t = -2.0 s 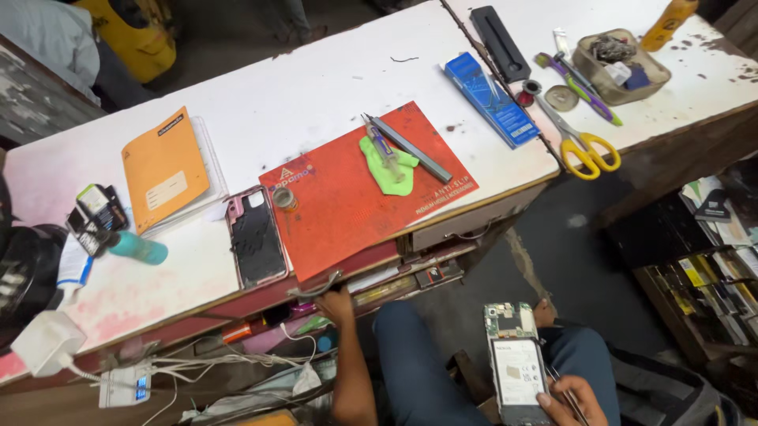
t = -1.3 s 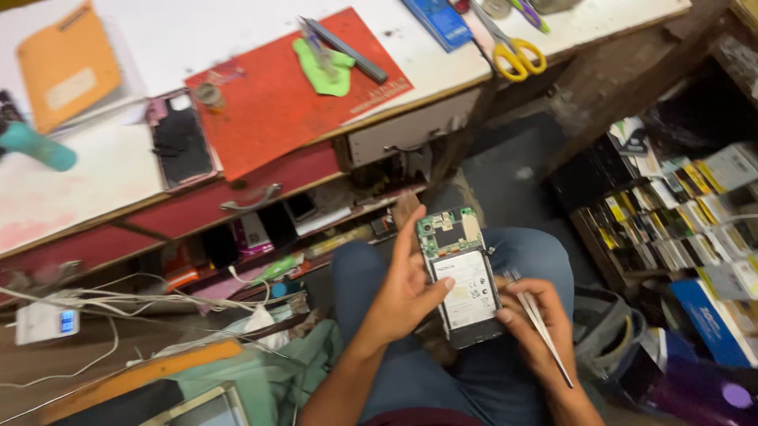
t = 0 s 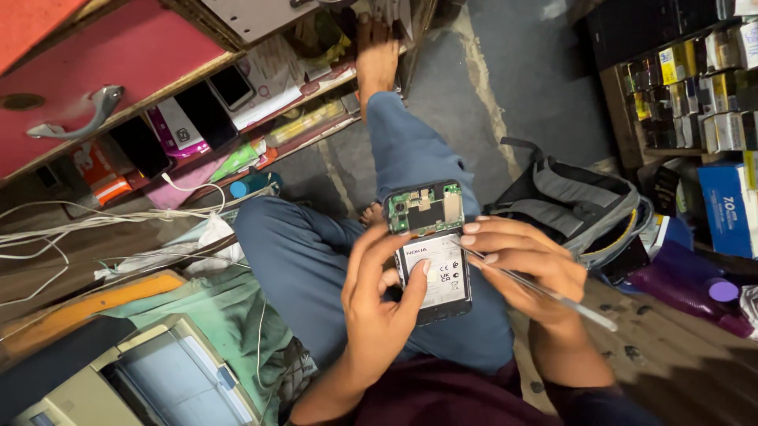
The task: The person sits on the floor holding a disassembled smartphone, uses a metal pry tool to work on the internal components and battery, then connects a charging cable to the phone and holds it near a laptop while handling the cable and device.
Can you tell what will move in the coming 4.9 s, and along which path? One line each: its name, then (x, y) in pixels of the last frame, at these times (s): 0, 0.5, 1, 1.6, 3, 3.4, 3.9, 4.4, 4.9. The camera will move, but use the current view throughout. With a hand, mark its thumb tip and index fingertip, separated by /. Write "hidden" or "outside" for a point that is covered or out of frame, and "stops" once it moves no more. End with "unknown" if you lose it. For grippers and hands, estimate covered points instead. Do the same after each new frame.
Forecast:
disassembled smartphone: (431, 253) (434, 253) (443, 253) (446, 256) (450, 251) stops
metal tweezers (pry tool): (539, 288) (543, 282) (538, 279) (546, 276) (553, 265) (548, 266) (556, 280) (545, 280) (544, 276)
left hand: (422, 265)/(405, 235) (423, 260)/(412, 245) (433, 261)/(411, 242) (436, 261)/(428, 243) (440, 257)/(434, 232) (444, 247)/(442, 225) (442, 248)/(440, 230) (446, 248)/(444, 229) (440, 247)/(440, 224)

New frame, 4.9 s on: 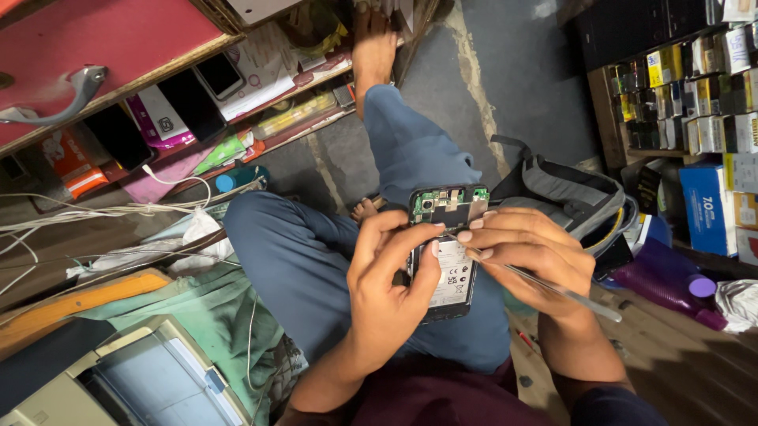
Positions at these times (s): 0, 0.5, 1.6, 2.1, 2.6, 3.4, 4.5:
left hand: (434, 250)/(435, 228) (433, 237)/(409, 182) (431, 246)/(407, 191) (433, 245)/(408, 193) (434, 246)/(409, 194) (436, 245)/(411, 194) (417, 248)/(401, 194)

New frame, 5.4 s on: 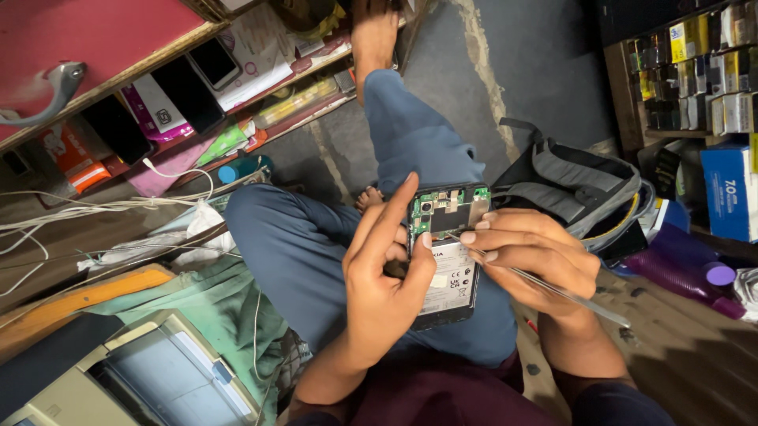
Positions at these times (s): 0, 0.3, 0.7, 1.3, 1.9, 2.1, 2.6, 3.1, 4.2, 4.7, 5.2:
disassembled smartphone: (445, 256) (445, 255) (441, 254) (438, 255) (437, 255) (438, 254) (438, 254) (438, 254) (437, 245) (437, 224) (439, 212)
metal tweezers (pry tool): (545, 284) (548, 280) (544, 276) (547, 279) (528, 285) (528, 285) (530, 284) (527, 284) outside outside outside
left hand: (423, 241)/(414, 180) (423, 240)/(413, 180) (425, 240)/(410, 184) (437, 238)/(407, 187) (438, 237)/(408, 187) (441, 237)/(409, 188) (441, 239)/(409, 190) (439, 239)/(406, 189) (437, 217)/(405, 165) (429, 189)/(401, 148) (429, 177)/(400, 138)
right hand: (467, 249)/(492, 250) (470, 250)/(496, 251) (468, 248)/(492, 247) (475, 253)/(498, 253) (462, 247)/(496, 256) (463, 248)/(495, 256) (464, 249)/(494, 254) (462, 250)/(494, 254) (577, 26)/outside outside (501, 159)/(500, 148)

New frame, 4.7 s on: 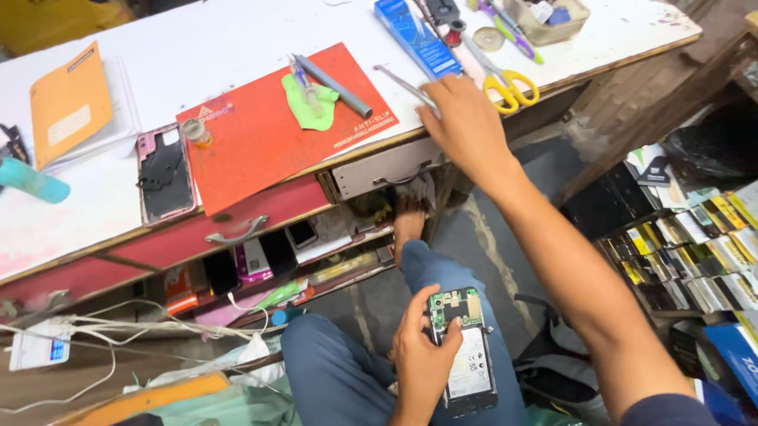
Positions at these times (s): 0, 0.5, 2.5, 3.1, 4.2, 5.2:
disassembled smartphone: (463, 351) (464, 344) (479, 322) (484, 334) stops
green-handled soldering iron: hidden hidden outside (583, 390) (556, 390) (555, 388)
left hand: (456, 322)/(435, 289) (455, 314)/(434, 283) (476, 291)/(466, 252) (481, 306)/(466, 260) (478, 324)/(452, 278) (481, 324)/(456, 278)
right hand: (424, 115)/(429, 96) (516, 319)/(513, 310) outside (568, 386)/(575, 362) (535, 379)/(548, 371) (534, 374)/(546, 368)

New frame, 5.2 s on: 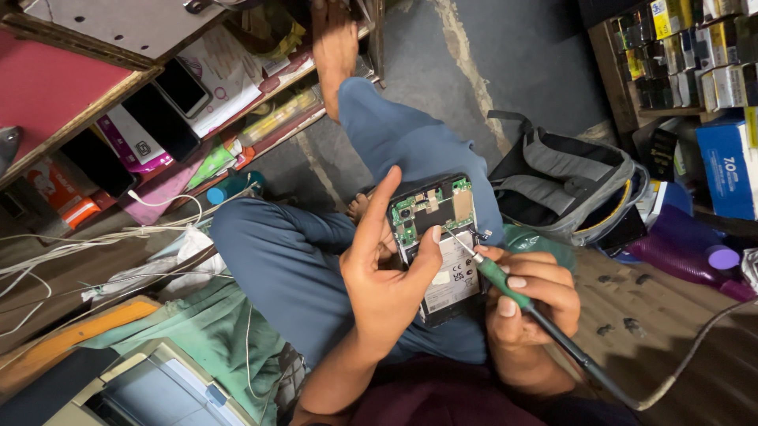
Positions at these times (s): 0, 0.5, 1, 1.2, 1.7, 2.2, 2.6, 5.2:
disassembled smartphone: (438, 250) (439, 250) (440, 251) (439, 251) (438, 250) (439, 251) (439, 251) (413, 225)
green-handled soldering iron: (531, 310) (542, 303) (544, 301) (544, 299) (546, 297) (546, 297) (546, 299) hidden
left hand: (436, 234)/(396, 172) (435, 235)/(396, 171) (436, 235)/(396, 173) (434, 235)/(395, 172) (434, 235)/(395, 171) (434, 235)/(396, 172) (436, 235)/(398, 171) (396, 203)/(352, 157)
right hand: (505, 295)/(522, 279) (523, 293)/(538, 273) (528, 290)/(536, 270) (529, 289)/(537, 268) (529, 286)/(537, 266) (532, 289)/(538, 268) (535, 290)/(540, 268) outside

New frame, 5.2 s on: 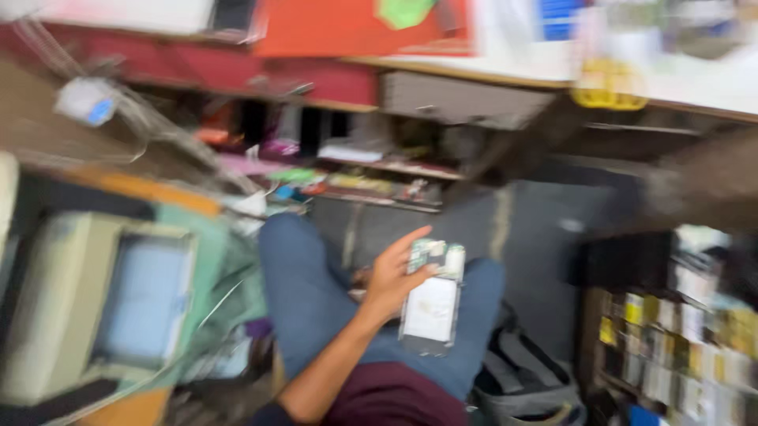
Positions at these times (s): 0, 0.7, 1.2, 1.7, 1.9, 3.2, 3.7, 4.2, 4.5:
disassembled smartphone: (432, 297) (422, 265) (451, 275) (410, 218) (410, 193) (415, 206) (414, 200) stops
bunch of white charging cables: (189, 148) (189, 148) (210, 160) (237, 156) (236, 165) (238, 163) (236, 165) (238, 168) (236, 175)
left hand: (433, 275)/(428, 232) (312, 180)/(318, 201) (274, 178)/(275, 196) (340, 190)/(343, 192) (353, 191)/(359, 188) (371, 227)/(368, 220) stops
right hand: (743, 254)/outside (424, 290)/(419, 272) (442, 294)/(448, 269) (398, 236)/(403, 218) (394, 201)/(403, 185) (398, 219)/(403, 213) (390, 213)/(403, 202) (392, 217)/(407, 205) (386, 214)/(401, 199)

